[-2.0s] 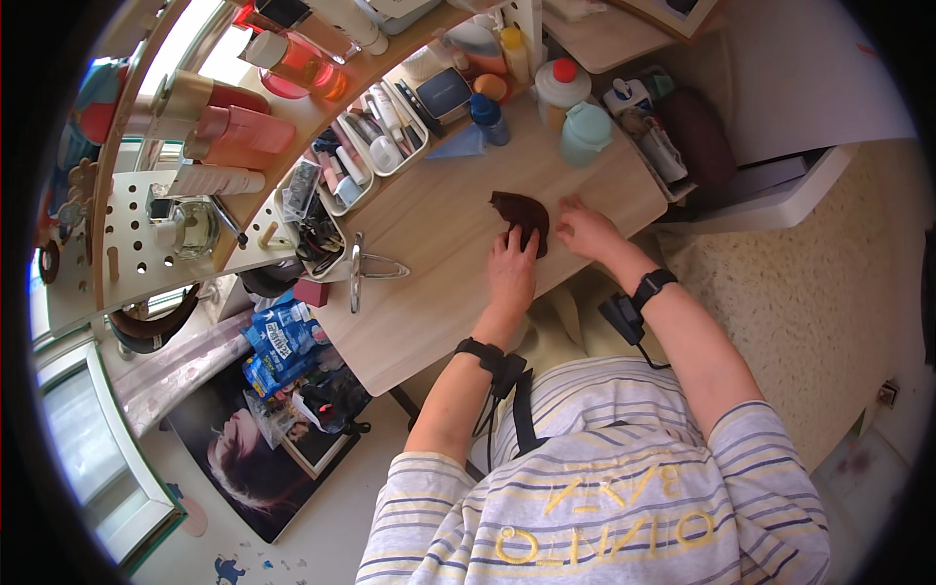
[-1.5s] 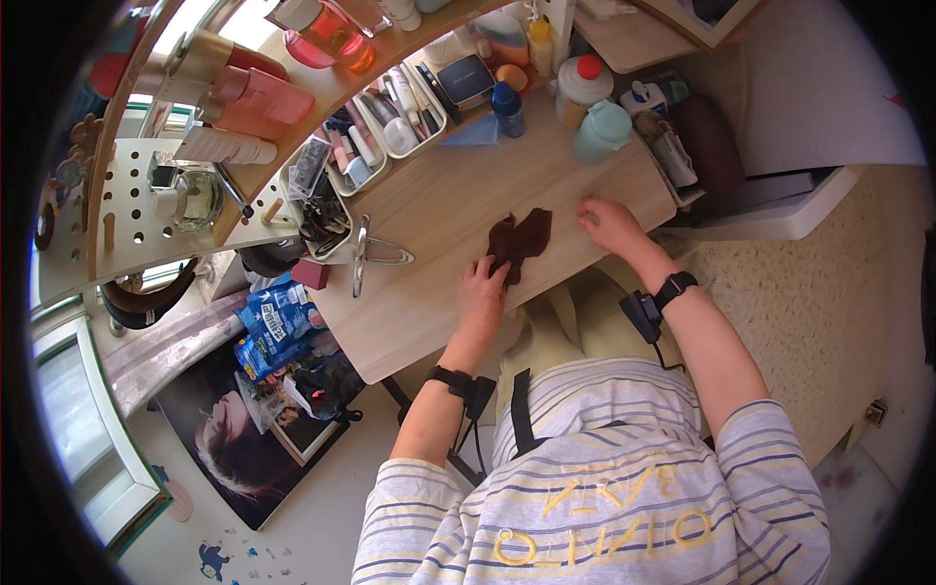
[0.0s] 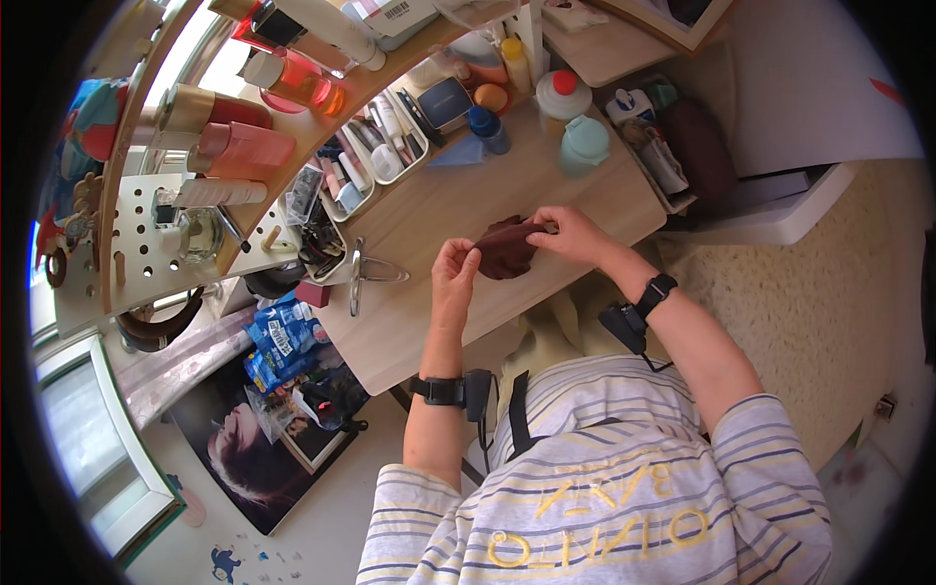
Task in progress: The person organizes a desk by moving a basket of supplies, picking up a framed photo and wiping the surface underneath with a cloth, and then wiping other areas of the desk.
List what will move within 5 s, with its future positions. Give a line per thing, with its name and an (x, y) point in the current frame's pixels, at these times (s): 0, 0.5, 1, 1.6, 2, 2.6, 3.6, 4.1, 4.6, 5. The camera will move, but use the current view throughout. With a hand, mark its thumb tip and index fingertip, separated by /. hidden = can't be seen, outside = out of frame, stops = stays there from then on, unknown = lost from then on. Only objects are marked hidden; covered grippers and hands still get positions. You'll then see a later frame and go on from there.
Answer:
reddish-brown cloth: (506, 247) (495, 219) (469, 246) (508, 260) (504, 250) (562, 222) (458, 292) (412, 312) (369, 309) (386, 324)
left hand: (481, 250)/(478, 248) (494, 260)/(493, 244) (438, 238)/(439, 226) (481, 291)/(469, 276) (505, 283)/(499, 253) (574, 259)/(576, 228) (470, 315)/(465, 297) (413, 344)/(406, 330) (390, 320)/(370, 304) (405, 325)/(393, 326)
right hand: (527, 243)/(532, 231) (482, 185)/(473, 187) (489, 220)/(489, 211) (547, 263)/(553, 260) (561, 250)/(558, 240) (606, 238)/(604, 227) (557, 272)/(556, 262) (548, 268)/(548, 268) (525, 267)/(522, 251) (530, 275)/(526, 254)

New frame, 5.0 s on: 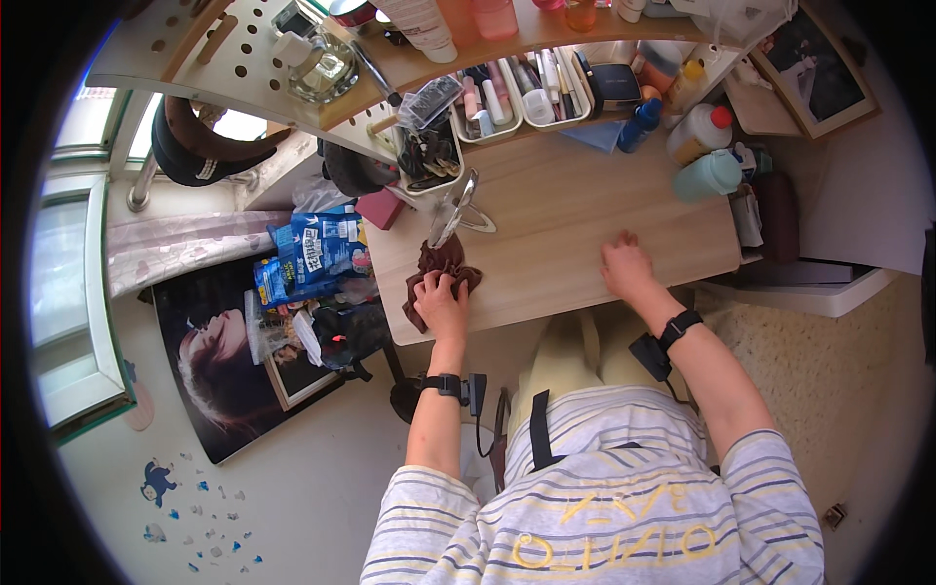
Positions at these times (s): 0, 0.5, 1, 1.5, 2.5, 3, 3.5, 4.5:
reddish-brown cloth: (442, 273) (453, 285) (469, 280) (459, 290) (630, 191) (608, 234) (445, 280) (531, 254)
left hand: (461, 282)/(448, 279) (441, 280)/(438, 282) (491, 296)/(481, 272) (468, 302)/(458, 283) (633, 217)/(644, 188) (602, 256)/(621, 239) (450, 302)/(440, 278) (542, 276)/(550, 253)
right hand: (605, 274)/(607, 253) (606, 275)/(608, 260) (603, 280)/(607, 261) (604, 281)/(610, 263) (675, 248)/(677, 235) (656, 258)/(657, 239) (644, 263)/(644, 244) (603, 256)/(612, 219)

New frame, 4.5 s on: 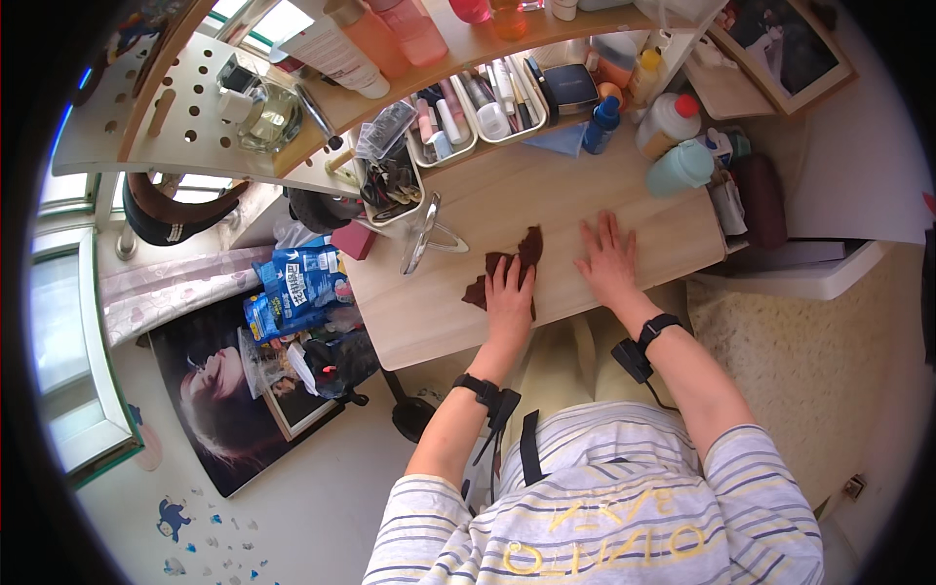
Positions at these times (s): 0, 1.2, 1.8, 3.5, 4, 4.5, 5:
reddish-brown cloth: (506, 269) (668, 313) (775, 493) outside outside outside outside
left hand: (519, 290)/(525, 266) (669, 300)/(670, 290) (781, 497)/(785, 488) outside outside outside outside
right hand: (580, 262)/(586, 224) (660, 311)/(671, 288) (778, 492)/(782, 489) outside outside outside outside

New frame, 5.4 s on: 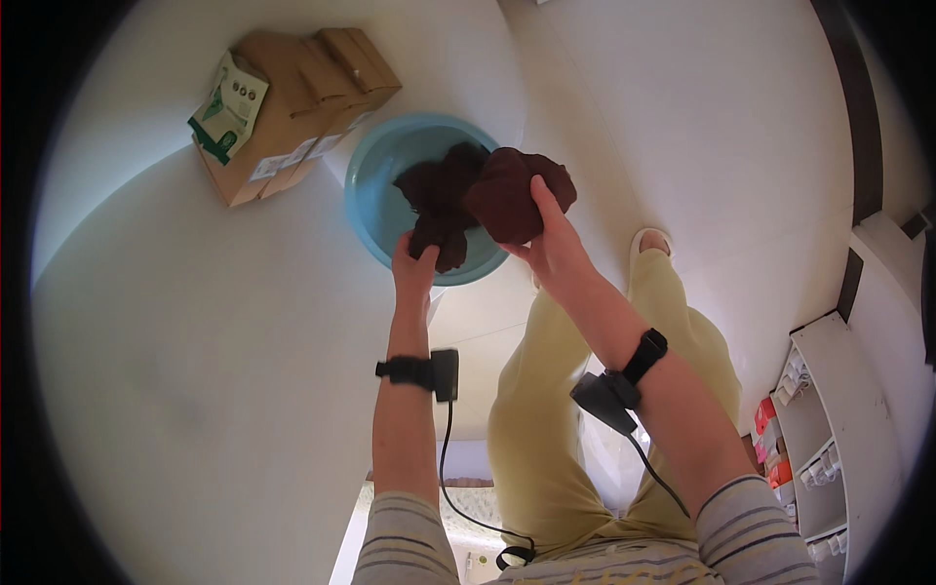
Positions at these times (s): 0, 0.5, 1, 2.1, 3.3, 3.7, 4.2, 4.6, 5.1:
reddish-brown cloth: (519, 193) (436, 205) (443, 204) (404, 220) hidden hidden hidden hidden hidden
dark brown damp cloth: (437, 212) (416, 275) (407, 258) (393, 279) hidden hidden hidden hidden hidden
left hand: (435, 248)/(422, 228) (398, 273)/(397, 240) (399, 250)/(388, 242) (356, 267)/(377, 247) unknown
right hand: (535, 177)/(508, 179) (449, 196)/(428, 210) (449, 200)/(431, 216) (395, 225)/(399, 240) unknown

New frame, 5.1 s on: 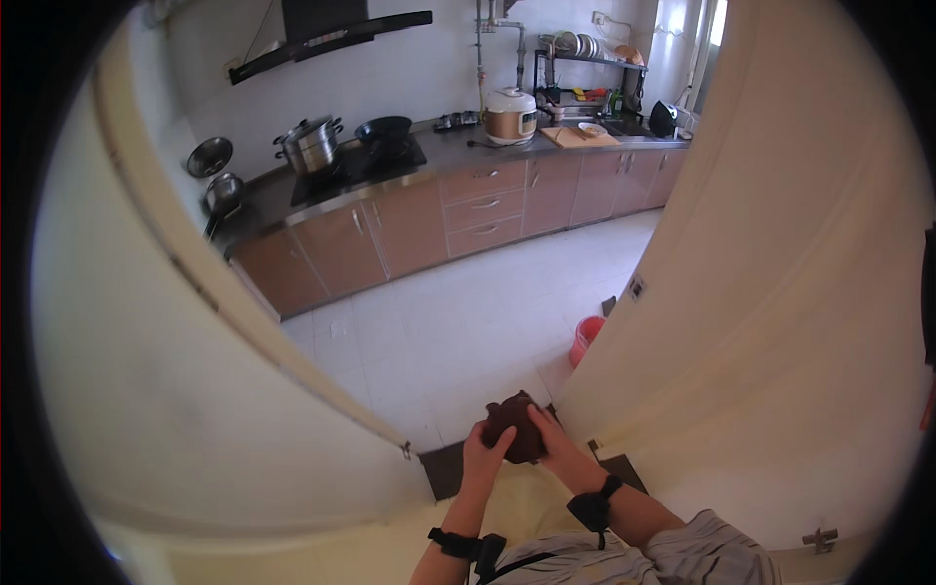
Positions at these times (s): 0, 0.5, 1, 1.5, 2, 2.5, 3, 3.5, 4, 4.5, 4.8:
reddish-brown cloth: (513, 427) (516, 288) (551, 233) (557, 187) (575, 151) (552, 116) hidden hidden hidden hidden hidden
dark brown damp cloth: hidden hidden (567, 253) (581, 208) (612, 177) (617, 166) (631, 197) (561, 306) (518, 502) outside hidden
left hand: (513, 430)/(499, 423) (513, 297)/(505, 299) (549, 238)/(545, 243) (554, 189)/(553, 198) (570, 151)/(568, 158) (574, 132)/(573, 136) (638, 189)/(637, 199) (574, 302)/(573, 321) (551, 521)/(534, 527) outside unknown
right hand: (530, 406)/(520, 405) (531, 284)/(523, 295) (576, 245)/(562, 243) (595, 203)/(586, 204) (621, 173)/(615, 174) (627, 164)/(621, 166) (640, 194)/(637, 204) (566, 308)/(563, 320) (499, 505)/(492, 506) outside unknown

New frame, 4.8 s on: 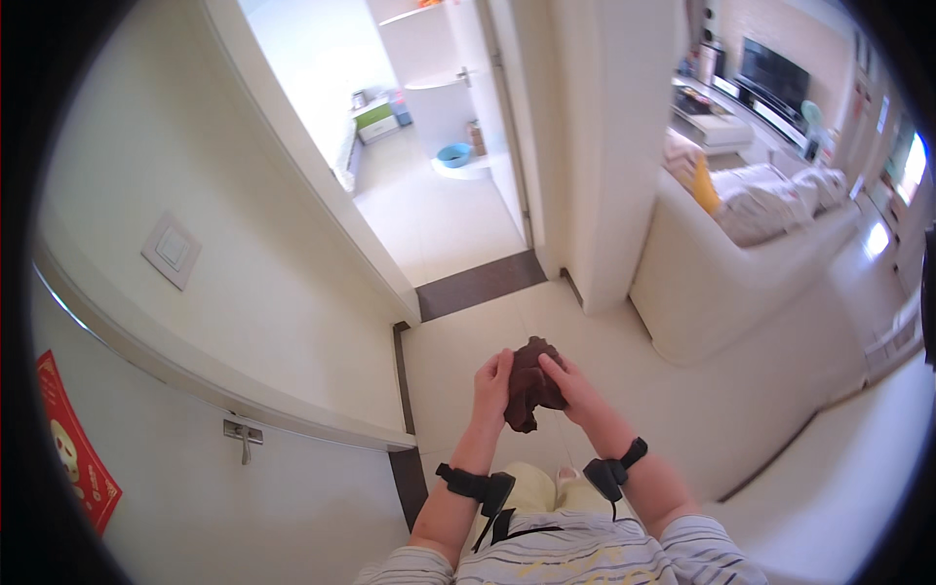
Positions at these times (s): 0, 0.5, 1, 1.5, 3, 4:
dark brown damp cloth: (534, 382) (460, 201) (440, 146) (416, 125) hidden (413, 116)
left hand: (503, 352)/(520, 357) (447, 193)/(454, 196) (435, 138)/(438, 141) (413, 123)/(414, 124) (443, 130)/(443, 131) (405, 115)/(409, 121)
right hand: (544, 355)/(534, 349) (459, 196)/(463, 199) (437, 143)/(438, 147) (414, 121)/(413, 129) (435, 133)/(439, 129) (417, 110)/(420, 112)

